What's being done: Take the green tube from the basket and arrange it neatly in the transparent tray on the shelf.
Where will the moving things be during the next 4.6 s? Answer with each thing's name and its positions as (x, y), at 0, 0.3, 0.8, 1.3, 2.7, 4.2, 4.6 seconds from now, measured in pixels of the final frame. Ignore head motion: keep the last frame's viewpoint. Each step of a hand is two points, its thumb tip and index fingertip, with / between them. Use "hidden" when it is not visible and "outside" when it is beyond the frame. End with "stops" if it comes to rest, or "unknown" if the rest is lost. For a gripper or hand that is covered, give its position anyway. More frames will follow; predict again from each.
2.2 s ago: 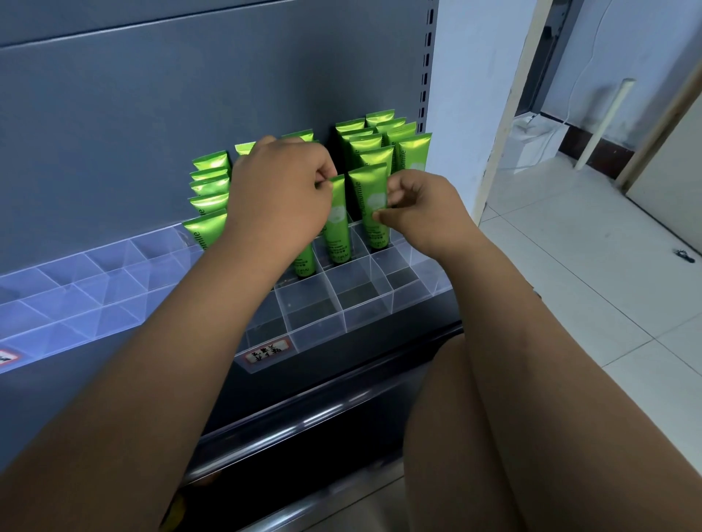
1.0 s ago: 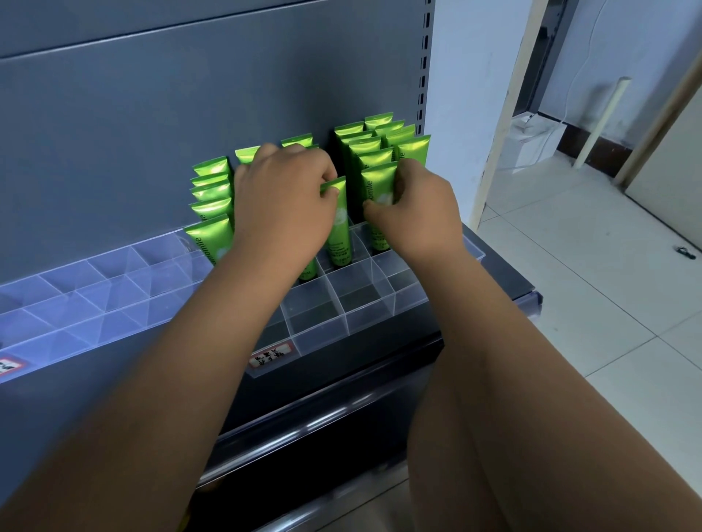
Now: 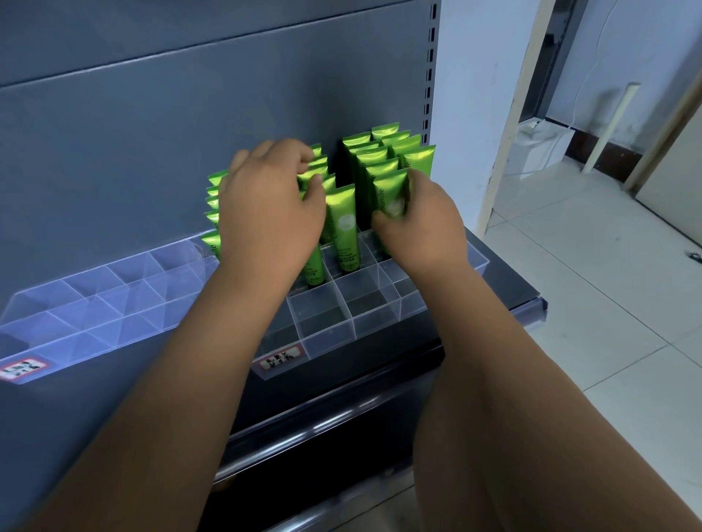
left hand: (311, 177)/(308, 162) (241, 197)/(222, 183) outside unknown
right hand: (381, 214)/(398, 203) (361, 204)/(392, 162) unknown

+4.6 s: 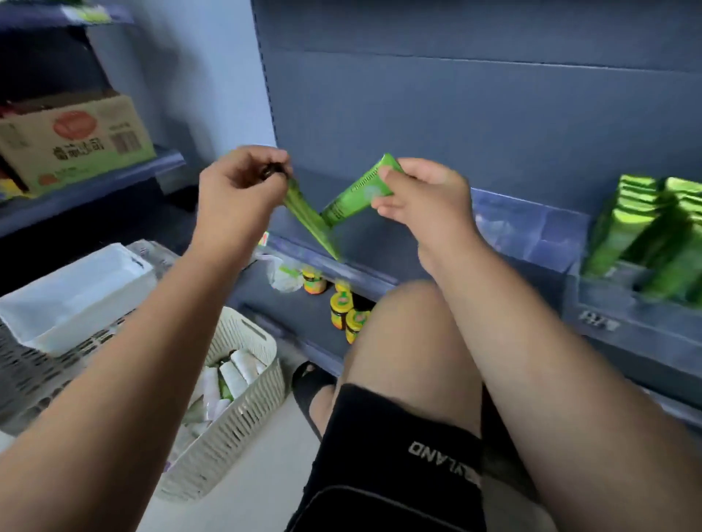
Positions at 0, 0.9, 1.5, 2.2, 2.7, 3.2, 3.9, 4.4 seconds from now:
green tube with black cap: (307, 214) outside outside outside outside outside outside outside
green tube with black cap: (358, 194) (700, 178) outside outside outside outside outside outside
left hand: (283, 186)/(292, 164) (631, 234)/(646, 175) outside outside outside outside outside outside
right hand: (383, 173)/(381, 170) outside/(701, 166) outside outside outside outside outside outside

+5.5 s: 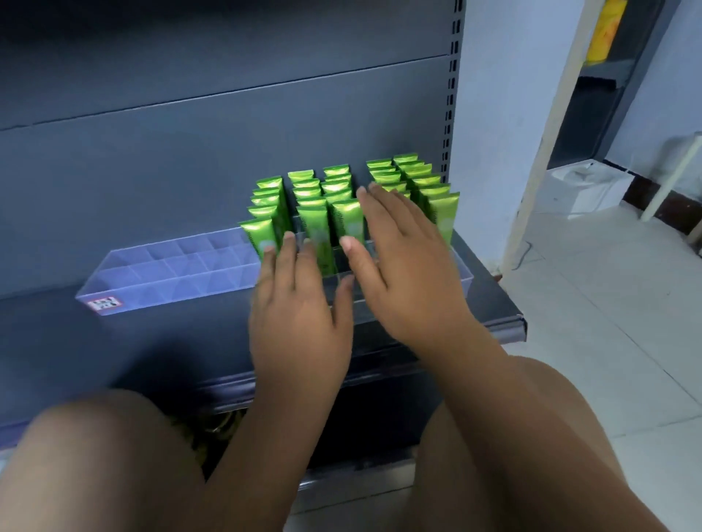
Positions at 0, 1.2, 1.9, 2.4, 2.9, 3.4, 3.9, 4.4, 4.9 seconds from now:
left hand: (341, 275)/(308, 244) outside outside outside outside outside outside outside outside
right hand: (352, 233)/(366, 193) outside outside outside outside outside outside outside (8, 300)/outside

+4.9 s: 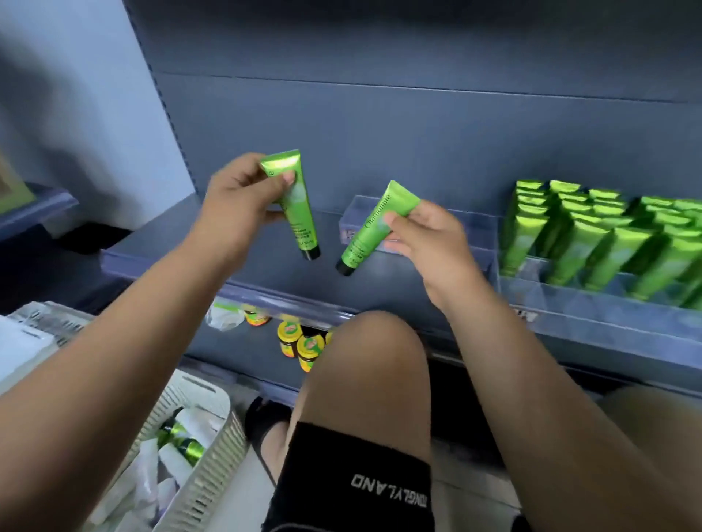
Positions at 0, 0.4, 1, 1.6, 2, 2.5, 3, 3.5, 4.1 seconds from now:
green tube with black cap: (294, 203) (501, 206) (628, 241) (634, 254) (633, 263) (639, 265) (632, 267) (633, 270) (632, 275)
green tube with black cap: (376, 226) (568, 237) outside outside outside (701, 262) (672, 279) stops
left hand: (289, 180)/(289, 177) (501, 176)/(509, 169) (627, 220)/(639, 209) (644, 235)/(641, 218) (641, 253)/(645, 234) (645, 254)/(651, 236) (645, 256)/(641, 236) (650, 259)/(647, 240) (627, 271)/(631, 252)
right hand: (388, 221)/(386, 211) (591, 223)/(596, 237) outside outside outside outside (701, 271)/(693, 248) outside/(695, 242) outside/(687, 243)

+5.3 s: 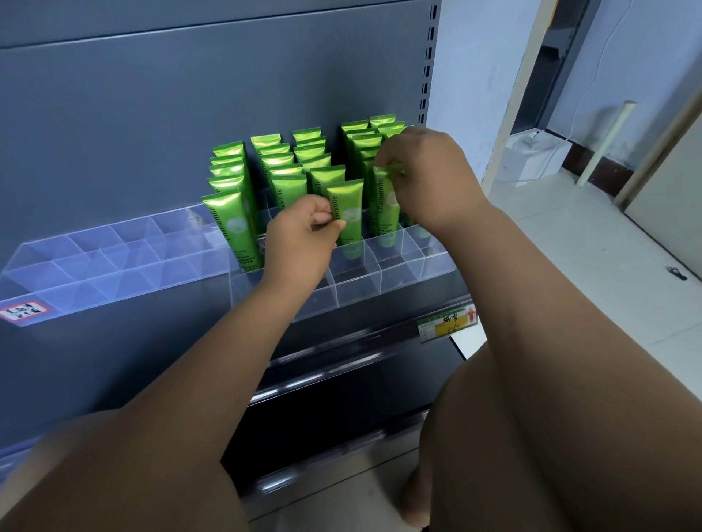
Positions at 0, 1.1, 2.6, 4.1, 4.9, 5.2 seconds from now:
left hand: (338, 224)/(334, 219) (337, 224)/(336, 220) outside outside outside outside
right hand: (410, 175)/(380, 160) (400, 181)/(367, 158) outside unknown

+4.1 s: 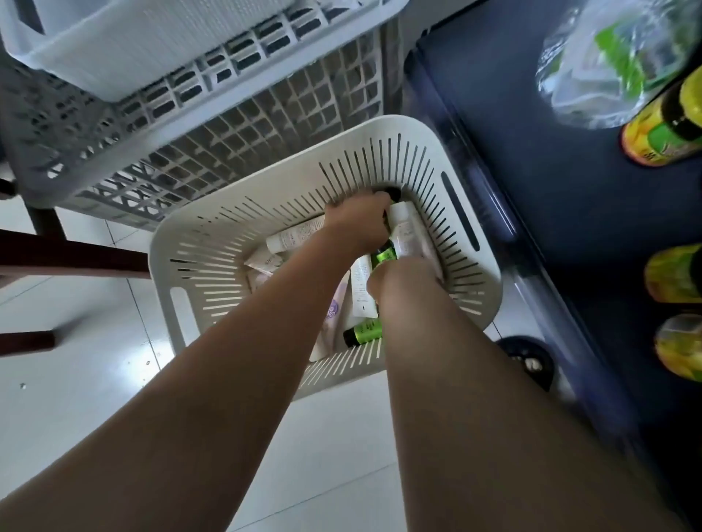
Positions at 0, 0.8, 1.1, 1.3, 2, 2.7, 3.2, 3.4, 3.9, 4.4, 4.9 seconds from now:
green tube with black cap: hidden (355, 237) (354, 249) (363, 253) (331, 249) hidden hidden hidden hidden hidden hidden
left hand: (382, 229)/(387, 213) (339, 246)/(320, 248) (329, 265)/(342, 268) (336, 264)/(349, 271) (324, 283)/(336, 277) unknown

